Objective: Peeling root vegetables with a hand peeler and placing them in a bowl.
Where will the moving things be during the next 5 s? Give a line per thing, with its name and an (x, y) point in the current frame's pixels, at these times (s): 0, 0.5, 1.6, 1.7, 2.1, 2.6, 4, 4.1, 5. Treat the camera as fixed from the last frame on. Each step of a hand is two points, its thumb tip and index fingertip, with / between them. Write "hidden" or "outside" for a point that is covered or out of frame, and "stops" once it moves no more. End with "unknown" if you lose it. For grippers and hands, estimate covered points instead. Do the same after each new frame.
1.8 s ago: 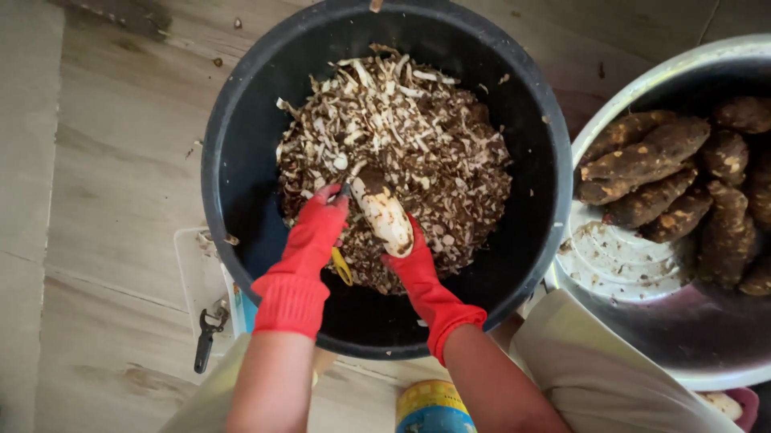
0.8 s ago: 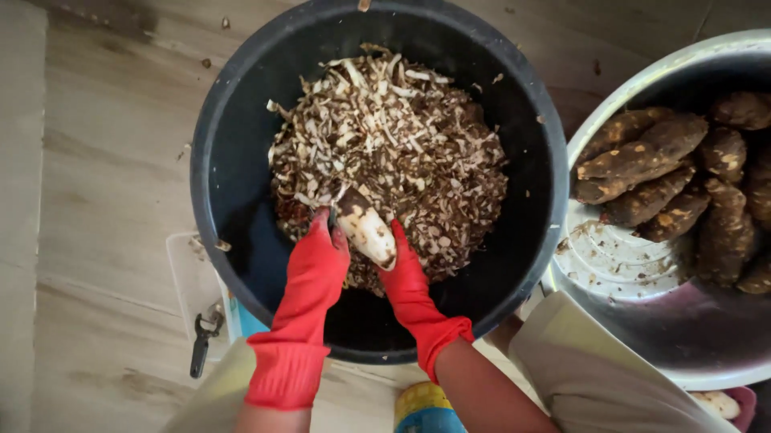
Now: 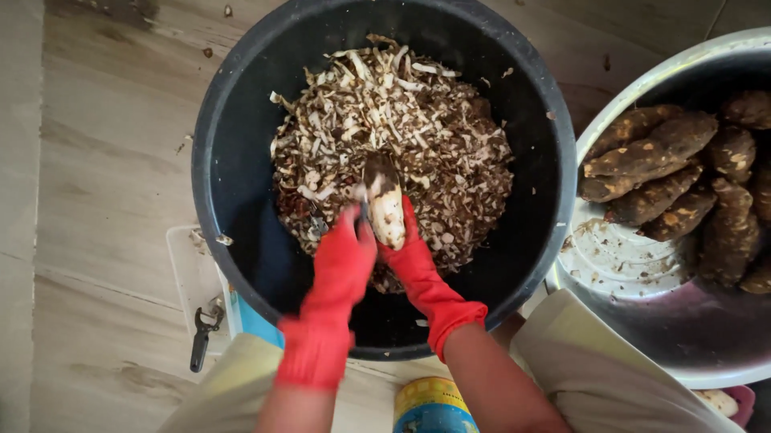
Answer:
dark-handled hand peeler: (363, 207) (359, 202) (352, 173) (347, 180) (360, 183) (351, 182) (350, 225) (366, 246) (362, 220)
left hand: (367, 222)/(365, 212) (361, 215)/(360, 206) (350, 183)/(348, 178) (345, 187)/(342, 182) (357, 190)/(354, 182) (352, 190)/(347, 180) (353, 239)/(351, 223) (365, 259)/(365, 243) (359, 227)/(359, 216)
right hand: (364, 241)/(398, 195) (372, 251)/(404, 201) (379, 254)/(404, 203) (377, 253)/(406, 201) (358, 243)/(394, 197) (363, 242)/(392, 197) (367, 255)/(402, 212) (365, 255)/(400, 211) (373, 254)/(400, 211)

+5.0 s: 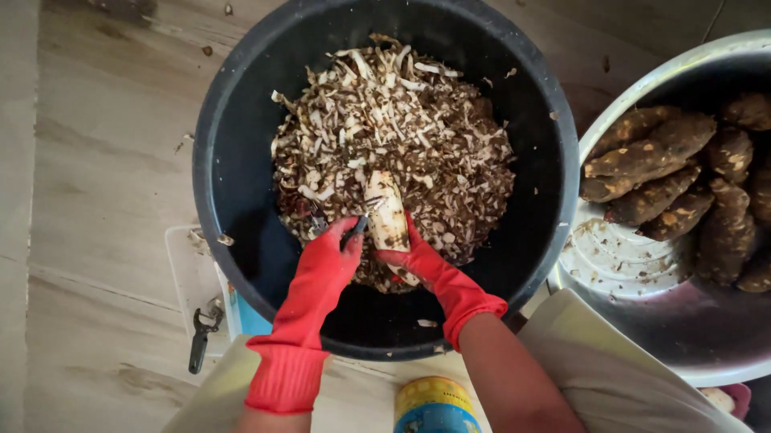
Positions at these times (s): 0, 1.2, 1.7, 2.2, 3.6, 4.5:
partly peeled white root vegetable: (387, 216) (382, 205) (381, 195) (382, 201) (384, 210) (394, 211)
dark-handled hand peeler: (360, 224) (370, 247) (362, 204) (361, 227) (349, 186) (352, 202)
left hand: (357, 231)/(357, 219) (374, 263)/(371, 245) (372, 226)/(368, 207) (364, 238)/(363, 223) (351, 195)/(347, 186) (355, 210)/(351, 199)
right hand: (372, 258)/(399, 214) (379, 266)/(395, 221) (375, 242)/(381, 224) (411, 211)/(393, 217) (407, 218)/(392, 226) (421, 216)/(399, 231)

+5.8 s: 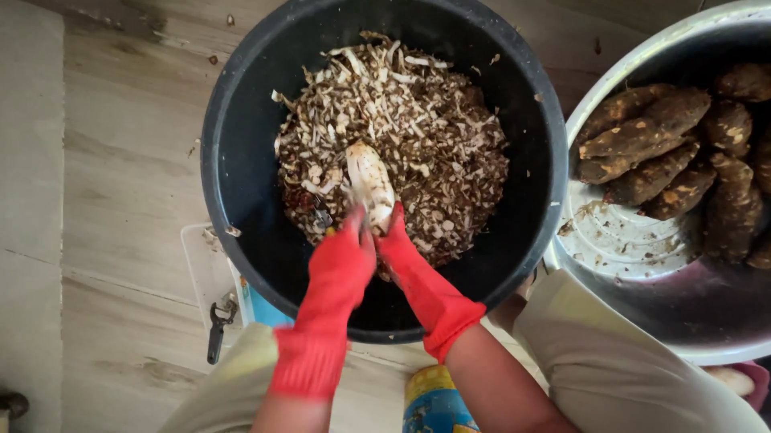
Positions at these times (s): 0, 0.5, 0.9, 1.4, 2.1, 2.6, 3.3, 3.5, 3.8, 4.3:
dark-handled hand peeler: (363, 219) (368, 237) (361, 223) (366, 223) (337, 171) (344, 182) (337, 177) (361, 210) (351, 200) (359, 199)
left hand: (366, 229)/(364, 211) (367, 252)/(371, 230) (366, 229)/(364, 210) (369, 225)/(364, 207) (339, 180)/(336, 174) (347, 177)/(342, 169) (341, 185)/(339, 173) (367, 217)/(361, 199) (356, 204)/(355, 193) (354, 201)/(354, 190)
right hand: (360, 222)/(392, 194) (366, 226)/(395, 200) (361, 221)/(394, 200) (375, 222)/(402, 192) (375, 236)/(407, 208) (392, 234)/(411, 208) (374, 238)/(405, 199) (374, 236)/(406, 199) (382, 239)/(404, 198) (363, 236)/(388, 185)

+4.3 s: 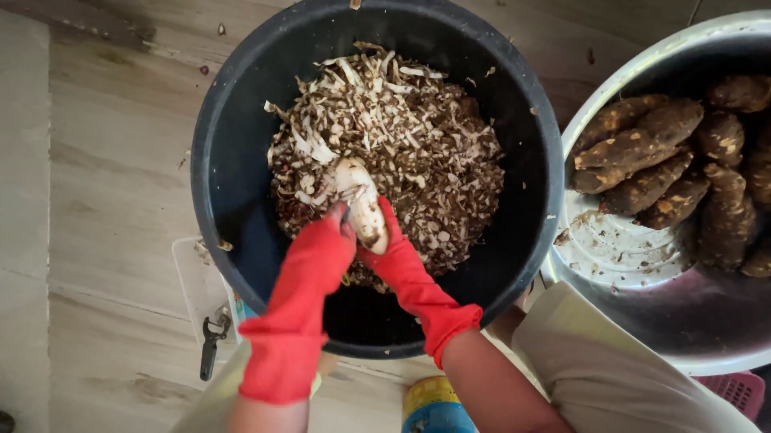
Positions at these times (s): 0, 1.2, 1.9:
dark-handled hand peeler: (347, 210) (328, 164) (322, 193)
left hand: (343, 213)/(342, 201) (333, 180)/(331, 185) (317, 200)/(322, 189)
right hand: (352, 248)/(377, 195) (389, 248)/(395, 206) (389, 254)/(391, 209)

